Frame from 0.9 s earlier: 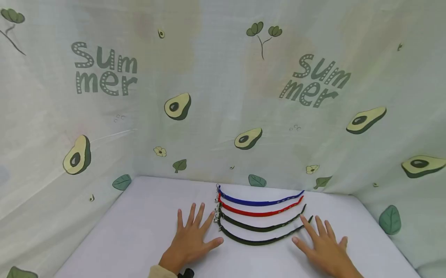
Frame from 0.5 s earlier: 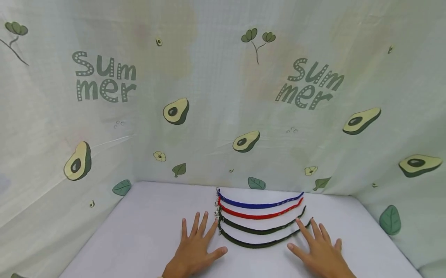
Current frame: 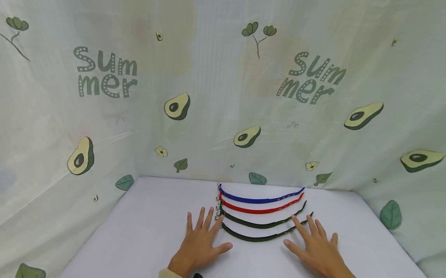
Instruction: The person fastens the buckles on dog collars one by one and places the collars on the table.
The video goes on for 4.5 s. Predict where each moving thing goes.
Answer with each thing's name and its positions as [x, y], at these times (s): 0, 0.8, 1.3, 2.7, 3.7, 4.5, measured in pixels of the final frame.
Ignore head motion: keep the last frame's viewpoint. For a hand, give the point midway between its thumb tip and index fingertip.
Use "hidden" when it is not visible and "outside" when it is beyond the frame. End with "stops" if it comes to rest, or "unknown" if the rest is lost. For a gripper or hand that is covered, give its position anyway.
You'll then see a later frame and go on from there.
dark green dog collar: [261, 239] [261, 239] [261, 240] [261, 248] [262, 251] [263, 256]
left hand: [229, 234] [228, 228] [227, 226] [227, 233] [228, 213] [233, 205]
right hand: [293, 234] [296, 224] [298, 226] [301, 233] [301, 220] [294, 216]

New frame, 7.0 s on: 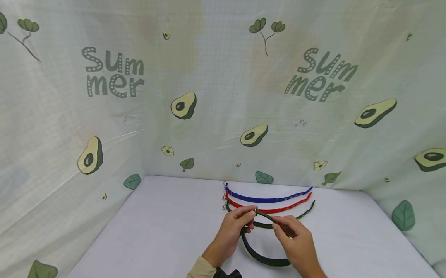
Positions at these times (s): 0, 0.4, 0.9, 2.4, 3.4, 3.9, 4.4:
dark green dog collar: [268, 261] [267, 261] [268, 263] [269, 266] [273, 266] [272, 267] [273, 270]
left hand: [257, 213] [260, 217] [265, 222] [275, 231] [272, 225] stops
right hand: [274, 224] [273, 226] [271, 224] [277, 227] [285, 219] [283, 224] [285, 228]

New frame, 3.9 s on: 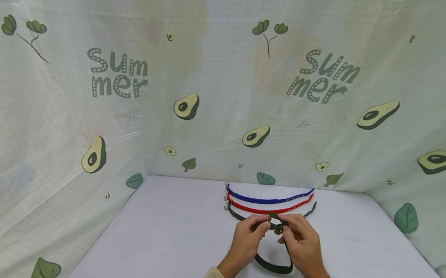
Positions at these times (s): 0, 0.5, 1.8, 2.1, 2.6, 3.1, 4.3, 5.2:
left hand: [273, 224] [274, 225] [270, 225] [273, 226] [269, 221] [264, 218] [265, 218] [277, 230]
right hand: [284, 225] [286, 229] [277, 228] [272, 227] [274, 230] [274, 229] [278, 228] [281, 226]

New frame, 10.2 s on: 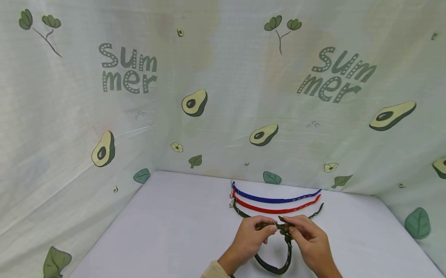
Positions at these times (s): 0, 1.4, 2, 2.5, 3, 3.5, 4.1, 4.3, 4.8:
dark green dog collar: [272, 269] [273, 272] [274, 271] [273, 272] outside outside [235, 267] [231, 263] [223, 254]
left hand: [279, 228] [277, 225] [274, 223] [270, 225] [263, 235] [245, 234] [224, 231] [221, 230] [210, 227]
right hand: [290, 227] [283, 226] [285, 229] [280, 230] [269, 236] [263, 238] [252, 251] [249, 246] [238, 237]

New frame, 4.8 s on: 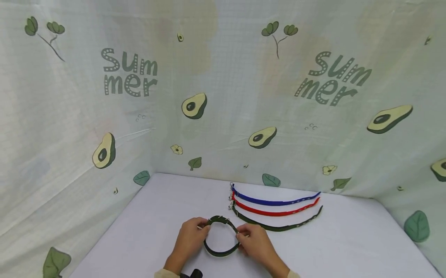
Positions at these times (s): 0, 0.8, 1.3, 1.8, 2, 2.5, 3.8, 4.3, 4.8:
dark green dog collar: [220, 254] [211, 248] [214, 249] [211, 247] stops
left hand: [209, 229] [200, 227] [199, 227] [198, 225] [200, 222] [217, 220] [252, 223] stops
right hand: [236, 239] [229, 234] [229, 235] [232, 234] [235, 231] [247, 222] [309, 223] [304, 221] [303, 226]

